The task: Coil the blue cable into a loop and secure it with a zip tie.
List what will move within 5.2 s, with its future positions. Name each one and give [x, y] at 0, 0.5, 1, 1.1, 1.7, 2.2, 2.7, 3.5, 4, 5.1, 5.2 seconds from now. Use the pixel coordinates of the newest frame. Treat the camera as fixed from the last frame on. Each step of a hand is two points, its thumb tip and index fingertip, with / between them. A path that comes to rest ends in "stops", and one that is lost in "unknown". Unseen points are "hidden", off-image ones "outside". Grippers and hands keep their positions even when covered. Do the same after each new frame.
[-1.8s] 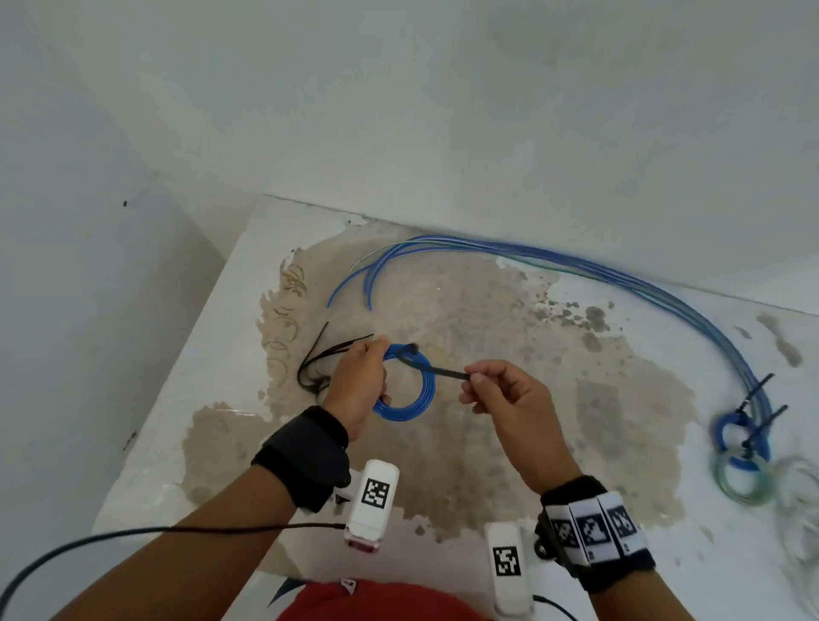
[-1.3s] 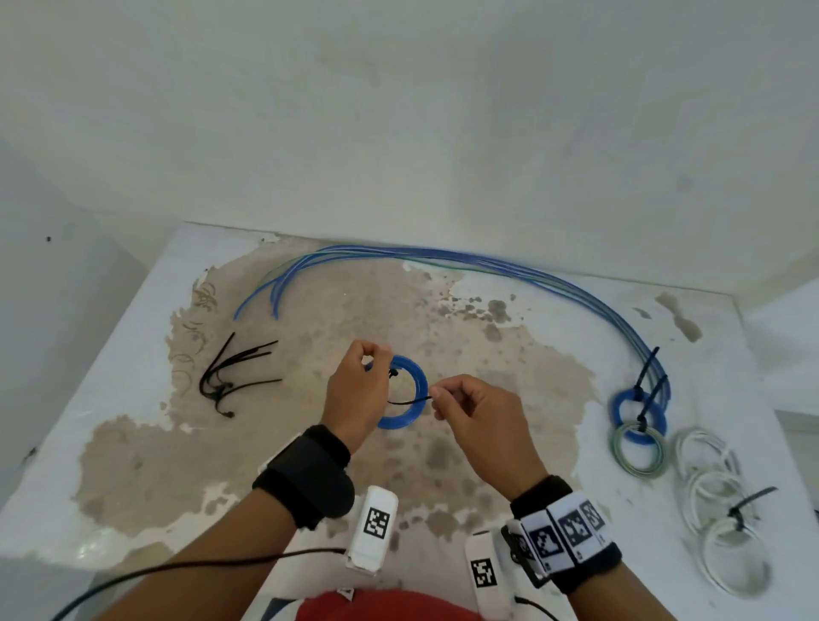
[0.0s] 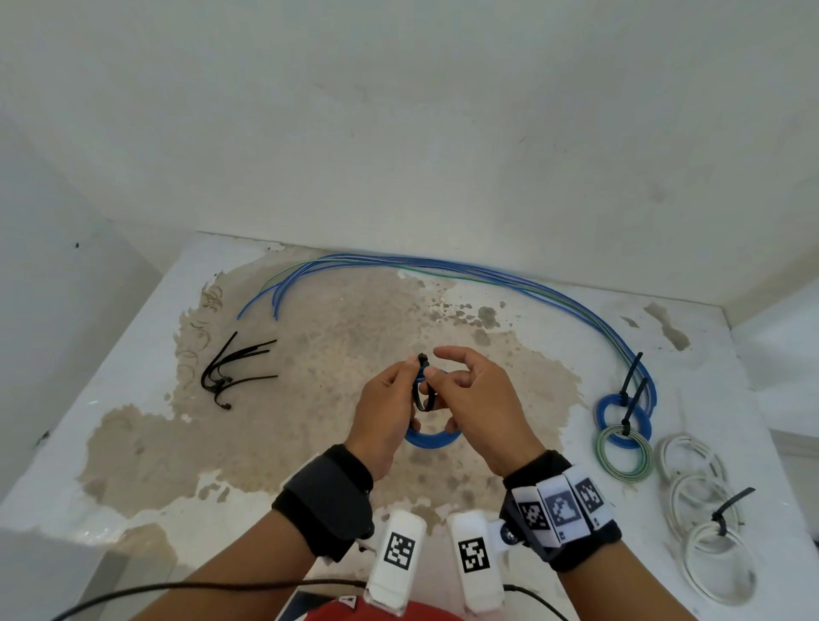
coiled blue cable: [431, 415] [426, 421] [424, 418] [423, 417] [427, 429] [431, 427] [430, 424] [439, 424] [442, 428] [432, 417] [428, 417]
black zip tie: [424, 388] [421, 396] [422, 389] [423, 388] [429, 392] [429, 381] [433, 358] [444, 354] [450, 349] [445, 343] [441, 344]
left hand: [417, 359]/[439, 378] [409, 366]/[435, 371] [412, 367]/[435, 366] [410, 367]/[433, 364] [421, 377]/[442, 384] [418, 371]/[442, 380] [421, 367]/[427, 384] [428, 367]/[453, 377] [444, 362]/[459, 388] [433, 348]/[452, 364] [430, 348]/[447, 367]
right hand: [428, 366]/[432, 347] [427, 375]/[421, 363] [431, 361]/[433, 346] [429, 361]/[431, 349] [433, 358]/[440, 371] [427, 345]/[424, 370] [429, 341]/[428, 358] [441, 330]/[440, 346] [446, 331]/[443, 347] [442, 318]/[443, 340] [436, 318]/[436, 338]

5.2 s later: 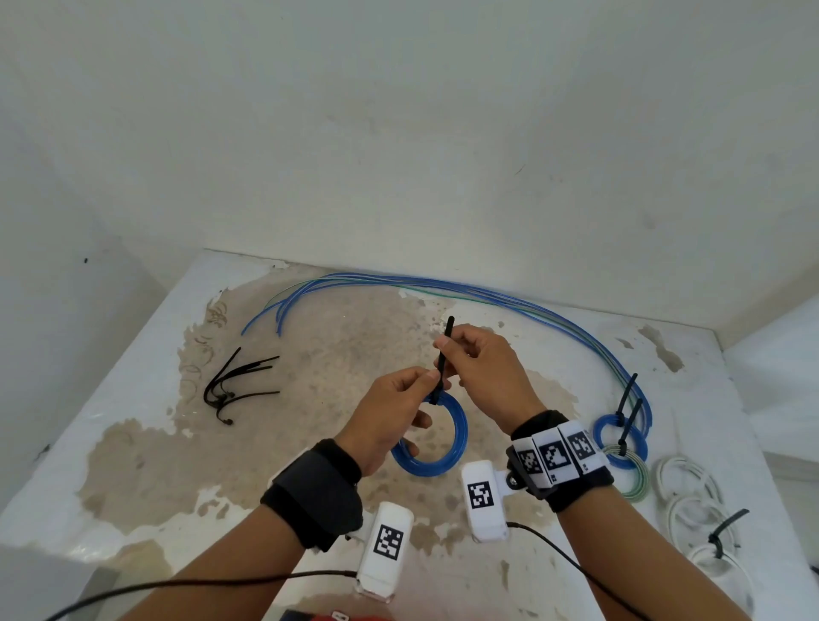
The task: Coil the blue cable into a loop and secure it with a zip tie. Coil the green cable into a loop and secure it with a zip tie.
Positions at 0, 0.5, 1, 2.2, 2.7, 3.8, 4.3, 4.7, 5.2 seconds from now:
coiled blue cable: [430, 434] [374, 433] [340, 449] [366, 403] [507, 465] [620, 505] [629, 507] stops
black zip tie: [443, 362] [397, 359] [373, 370] [372, 363] [507, 424] [631, 461] stops
green cable: [466, 297] [466, 297] [466, 297] [466, 297] [466, 297] [466, 297] [466, 297] [446, 292] [450, 299]
left hand: [433, 367]/[448, 386] [385, 371]/[398, 388] [356, 391]/[347, 405] [342, 393]/[361, 389] [471, 439]/[464, 430] [461, 492]/[452, 433] [482, 433]/[474, 412] [526, 355]/[524, 350] [554, 332]/[552, 323]
right hand: [439, 338]/[438, 357] [388, 340]/[387, 359] [361, 347]/[359, 366] [402, 423]/[375, 414] [525, 474]/[511, 471] [608, 527]/[609, 523] [584, 448]/[577, 452] [602, 337]/[605, 338] [599, 347]/[610, 343]

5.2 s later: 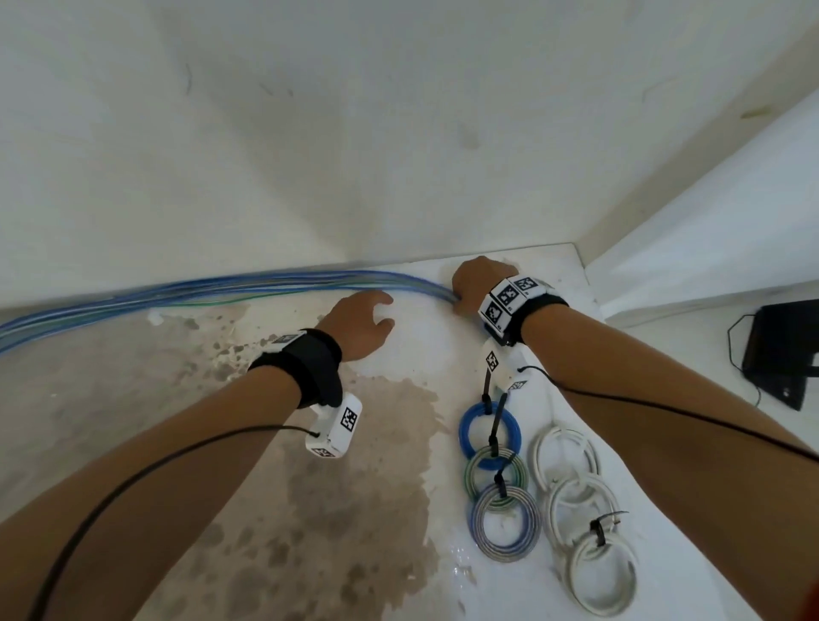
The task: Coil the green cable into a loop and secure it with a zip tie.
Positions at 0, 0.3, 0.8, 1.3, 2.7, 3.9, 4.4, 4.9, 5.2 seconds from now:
green cable: [243, 297] [285, 286] [330, 256] [268, 287] [3, 286] [261, 451] [291, 441] [303, 450] [320, 443]
left hand: [390, 317]/[389, 298] [395, 305]/[395, 287] [401, 282]/[394, 240] [246, 276]/[176, 244] [13, 550]/[30, 558] outside outside [171, 607]/[257, 593] outside
right hand: [454, 309]/[466, 298] [462, 283]/[463, 281] [452, 242]/[450, 251] [346, 429]/[341, 432] outside [275, 566]/[212, 614] [281, 568]/[265, 570] [290, 574]/[285, 600] [319, 546]/[297, 570]

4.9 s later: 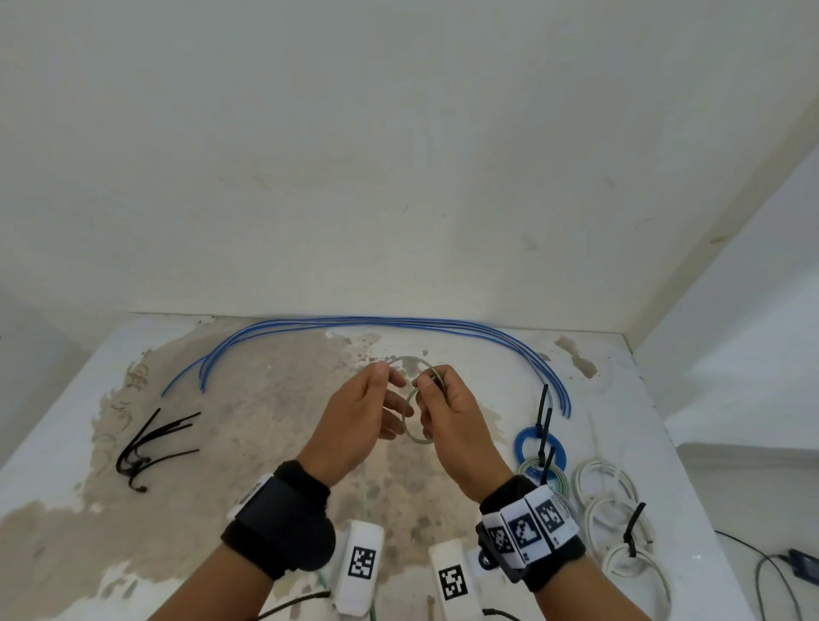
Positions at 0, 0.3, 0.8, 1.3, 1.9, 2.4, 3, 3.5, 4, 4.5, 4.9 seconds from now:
green cable: [412, 397] [424, 396] [394, 422] [394, 435] [389, 401] [357, 351] [354, 399] [314, 434] [216, 409] [208, 433] [212, 419]
left hand: [385, 363]/[406, 388] [397, 383]/[415, 411] [390, 377]/[386, 420] [392, 391]/[395, 430] [366, 359]/[377, 379] [327, 335]/[344, 349] [321, 374]/[327, 395] [310, 352]/[307, 418] [226, 350]/[219, 407] [191, 374]/[168, 429] [201, 395]/[226, 391]
right hand: [423, 376]/[418, 390] [435, 375]/[423, 386] [407, 415]/[400, 418] [401, 423]/[394, 420] [409, 379]/[405, 381] [410, 358]/[391, 376] [381, 365]/[359, 366] [318, 392]/[295, 378] [229, 390]/[224, 408] [223, 406]/[227, 434] [220, 395]/[208, 401]

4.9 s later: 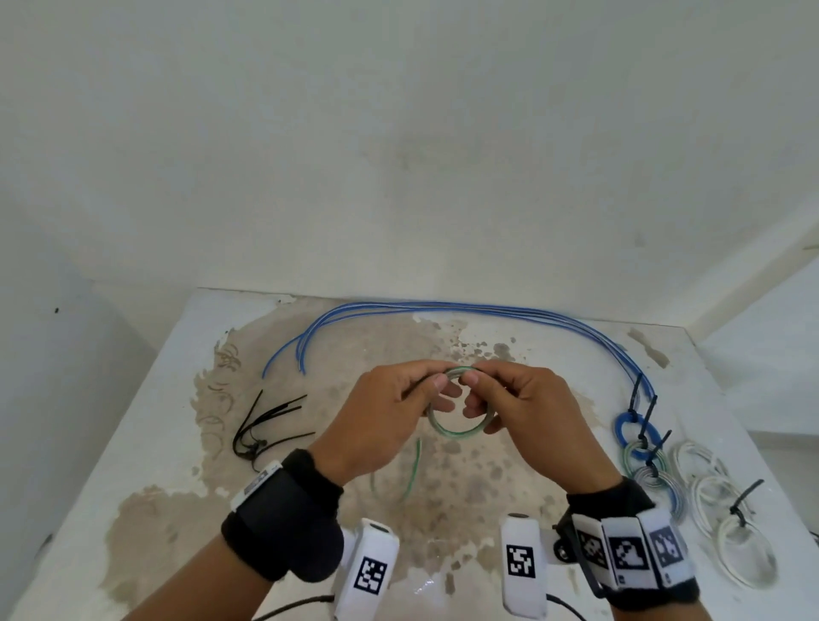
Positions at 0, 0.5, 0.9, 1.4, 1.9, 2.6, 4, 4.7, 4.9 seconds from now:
green cable: [459, 402] [425, 419] [417, 414] [403, 351] [414, 382] [422, 425] [441, 443] [504, 414] [486, 355]
left hand: [440, 379]/[460, 375] [415, 395]/[427, 408] [407, 380]/[422, 393] [377, 332]/[388, 341] [388, 360]/[400, 370] [423, 397]/[428, 417] [437, 417]/[440, 420] [491, 390]/[495, 402] [474, 345]/[475, 352]
right hand: [469, 378]/[455, 384] [438, 403]/[429, 414] [436, 393]/[419, 408] [441, 398]/[413, 426] [475, 383]/[450, 377] [439, 413]/[423, 419] [458, 411]/[439, 421] [523, 384]/[500, 398] [533, 365]/[522, 382]

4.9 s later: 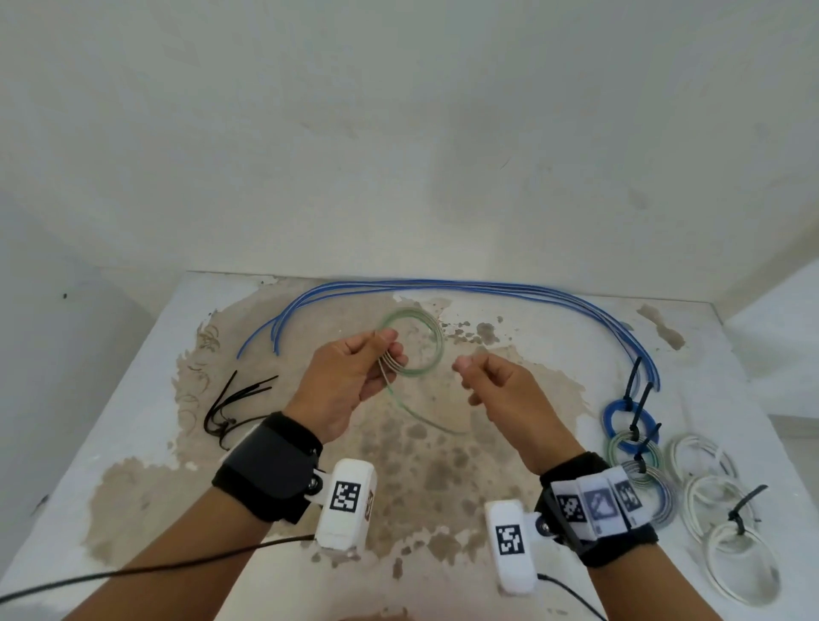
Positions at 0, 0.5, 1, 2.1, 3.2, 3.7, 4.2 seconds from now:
green cable: [411, 342] [432, 349] [373, 312] [365, 370] [335, 415] [390, 433] [287, 451]
left hand: [393, 332]/[401, 339] [412, 341]/[418, 341] [354, 316]/[365, 319] [334, 363]/[349, 369] [316, 355]/[341, 376] [378, 377]/[372, 403] [271, 404]/[266, 424]
right hand: [462, 353]/[452, 371] [429, 365]/[420, 375] [431, 355]/[412, 370] [389, 329]/[390, 319] [349, 392]/[349, 373] [391, 403]/[385, 383] [281, 419]/[279, 408]

